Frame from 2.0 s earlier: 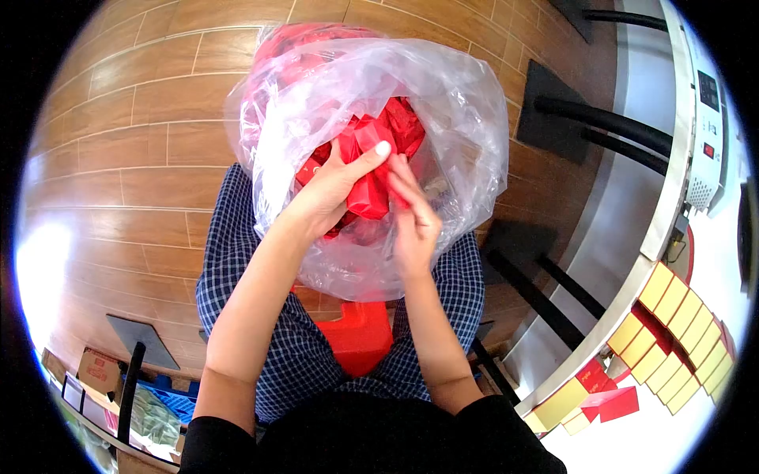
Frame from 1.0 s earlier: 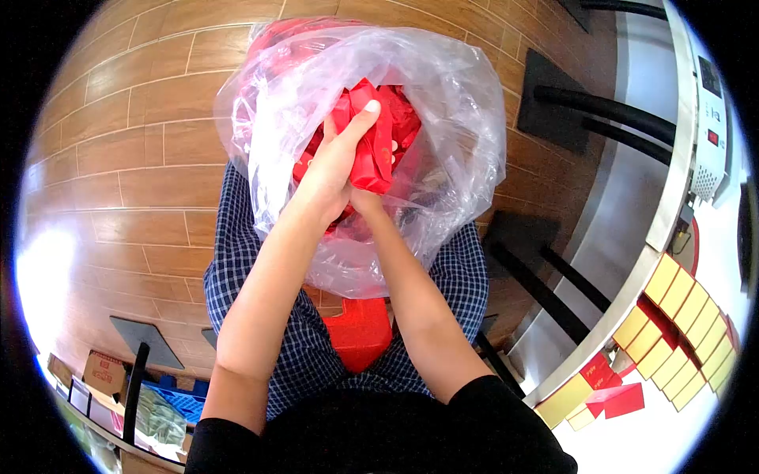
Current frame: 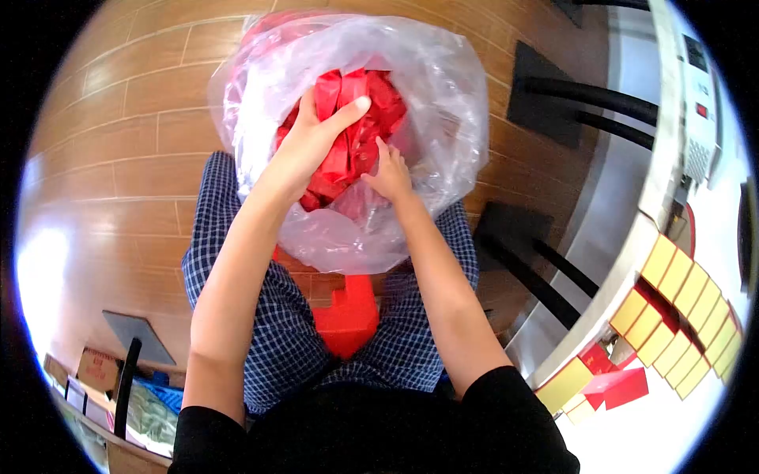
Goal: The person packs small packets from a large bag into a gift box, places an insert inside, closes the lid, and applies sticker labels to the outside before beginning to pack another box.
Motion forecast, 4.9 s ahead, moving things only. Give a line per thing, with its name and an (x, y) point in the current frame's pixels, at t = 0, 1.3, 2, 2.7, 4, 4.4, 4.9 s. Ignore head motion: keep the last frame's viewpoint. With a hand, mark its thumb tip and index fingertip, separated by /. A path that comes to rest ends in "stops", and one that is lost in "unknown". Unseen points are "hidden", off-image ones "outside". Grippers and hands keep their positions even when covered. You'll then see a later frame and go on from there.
bunch of red packets: (345, 122) (429, 343) (528, 445) (563, 450) (569, 408) (568, 413) (561, 413)
open red and gold gift box: (569, 386) (569, 386) (569, 386) (569, 386) (569, 386) (569, 386) (553, 397)
left hand: (364, 98)/(341, 85) (455, 362)/(435, 292) (537, 449)/(562, 419) (563, 453)/(591, 433) (583, 409)/(598, 388) (592, 412)/(595, 401) (586, 403)/(584, 396)
right hand: (364, 177)/(380, 140) (485, 356)/(499, 334) (520, 455)/(526, 456) (551, 442)/(564, 439) (589, 404)/(594, 385) (588, 404)/(587, 388) (586, 405)/(581, 392)

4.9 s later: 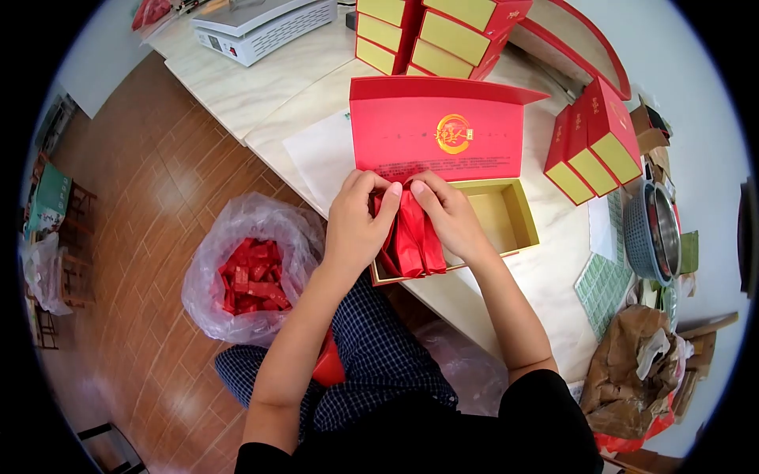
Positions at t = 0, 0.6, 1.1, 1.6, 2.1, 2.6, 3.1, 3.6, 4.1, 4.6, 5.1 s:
bunch of red packets: (409, 232) (405, 241) (395, 223) stops
bunch of red packets: hidden hidden hidden hidden hidden hidden (256, 290) (212, 274) (205, 273) (204, 275) (194, 272)
open red and gold gift box: (451, 228) (453, 227) (451, 217) (437, 209) stops
left hand: (396, 187)/(383, 193) (387, 189)/(384, 166) (407, 254)/(368, 217) (286, 280)/(295, 263) (207, 276)/(209, 269) (177, 300)/(182, 297) (185, 296)/(190, 293) (184, 271)/(198, 266) (189, 270)/(196, 261) (184, 273)/(197, 269) (190, 268)/(197, 265)
right hand: (414, 185)/(411, 189) (402, 200)/(419, 199) (392, 218)/(412, 207) (410, 197)/(421, 177) (243, 274)/(239, 267) (257, 292)/(241, 281) (260, 291)/(264, 282) (222, 265)/(228, 271) (211, 271)/(215, 266) (210, 259)/(214, 255) (203, 282)/(198, 268)

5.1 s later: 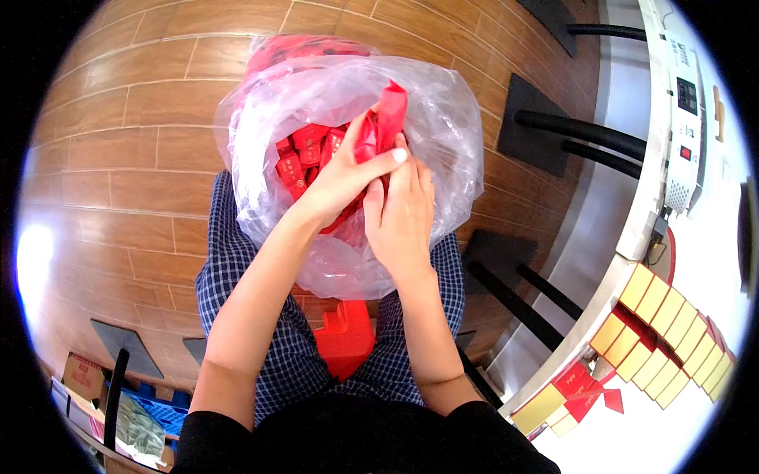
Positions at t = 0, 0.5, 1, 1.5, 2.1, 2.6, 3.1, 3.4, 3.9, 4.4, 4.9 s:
bunch of red packets: (379, 140) (380, 169) (390, 175) (413, 247) (401, 410) (412, 448) (389, 430) (365, 428) (323, 240) (316, 237) (377, 394)
left hand: (405, 154)/(380, 113) (409, 160)/(395, 110) (420, 184)/(387, 128) (408, 279)/(416, 188) (401, 417)/(398, 365) (416, 448)/(426, 407) (405, 448)/(399, 396) (384, 434)/(377, 396) (335, 231)/(330, 210) (316, 220)/(325, 209) (399, 409)/(382, 346)
right hand: (376, 183)/(397, 151) (485, 121)/(490, 111) (426, 137)/(417, 129) (438, 246)/(443, 236) (401, 419)/(417, 419) (424, 454)/(434, 453) (446, 424)/(415, 414) (389, 414)/(368, 402) (369, 189)/(369, 178) (401, 203)/(397, 201) (420, 370)/(426, 369)

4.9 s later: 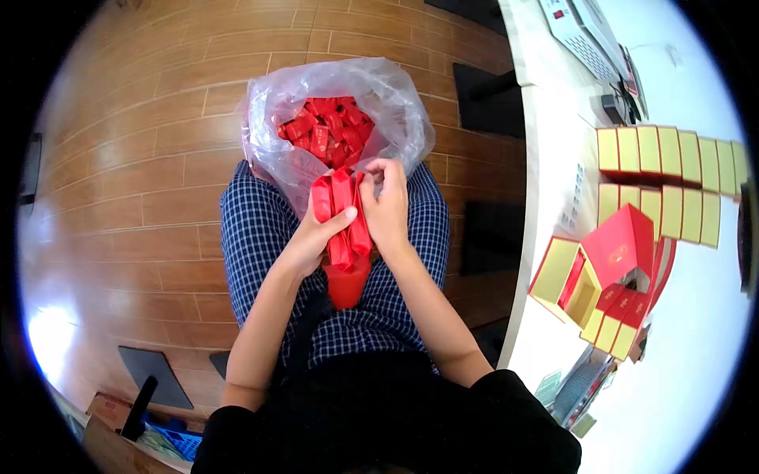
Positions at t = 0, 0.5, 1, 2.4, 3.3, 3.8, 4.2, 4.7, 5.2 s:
bunch of red packets: (342, 217) (373, 300) (505, 331) (568, 295) (571, 282) hidden hidden hidden hidden
bunch of red packets: hidden hidden hidden hidden hidden hidden hidden (344, 121) (339, 105)
left hand: (355, 209)/(341, 179) (386, 302)/(362, 249) (508, 325)/(515, 282) (587, 273)/(599, 261) (554, 311)/(559, 261) (329, 111)/(330, 105) (298, 85)/(300, 84) (301, 94)/(302, 96) (345, 114)/(328, 98)
right hand: (369, 179)/(368, 169) (390, 283)/(383, 253) (530, 322)/(532, 296) (585, 285)/(597, 271) (585, 271)/(592, 264) (383, 140)/(385, 127) (340, 125)/(352, 108) (333, 119)/(339, 118) (332, 88)/(335, 100)

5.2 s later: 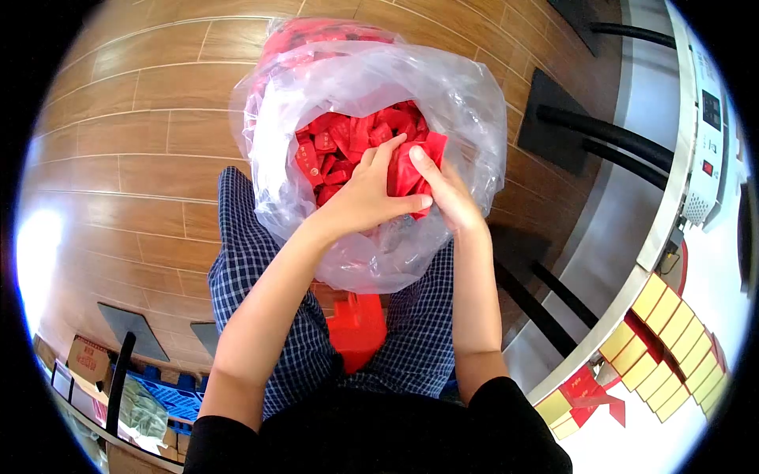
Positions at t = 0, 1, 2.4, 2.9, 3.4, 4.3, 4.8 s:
bunch of red packets: (415, 169) (382, 161) (415, 192) (417, 199) (382, 163) (401, 408) outside
left hand: (424, 200)/(399, 137) (388, 135)/(400, 125) (418, 223)/(416, 142) (431, 219)/(415, 162) (411, 169)/(378, 133) (435, 411)/(366, 354) outside
right hand: (417, 146)/(408, 141) (457, 171)/(472, 143) (435, 167)/(436, 159) (412, 135)/(416, 130) (384, 146)/(402, 123) (439, 418)/(449, 427) (457, 473)/outside

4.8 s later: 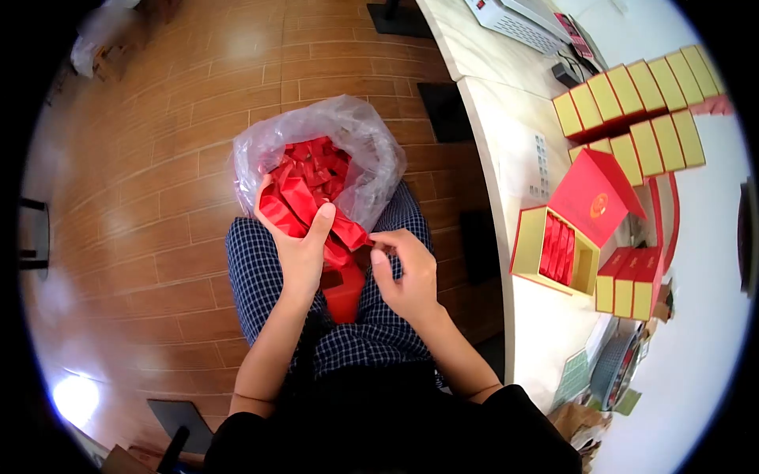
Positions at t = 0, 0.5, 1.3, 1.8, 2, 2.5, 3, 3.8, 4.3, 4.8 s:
bunch of red packets: (308, 217) (359, 234) (354, 249) (345, 269) (343, 259) (368, 296) (370, 329) (630, 279) (596, 273) (576, 274)
left hand: (330, 207)/(274, 177) (390, 244)/(328, 187) (380, 246)/(302, 206) (375, 267)/(284, 238) (363, 254)/(296, 214) (383, 296)/(352, 249) (373, 325)/(357, 293) (633, 272)/(630, 239) (599, 256)/(587, 238) (582, 251)/(591, 236)
right hand: (372, 249)/(376, 244) (395, 261)/(402, 272) (399, 281)/(406, 292) (396, 274)/(395, 287) (402, 273)/(402, 268) (396, 282)/(388, 253) (380, 321)/(373, 287) (642, 266)/(634, 251) (606, 253)/(592, 244) (582, 257)/(593, 248)

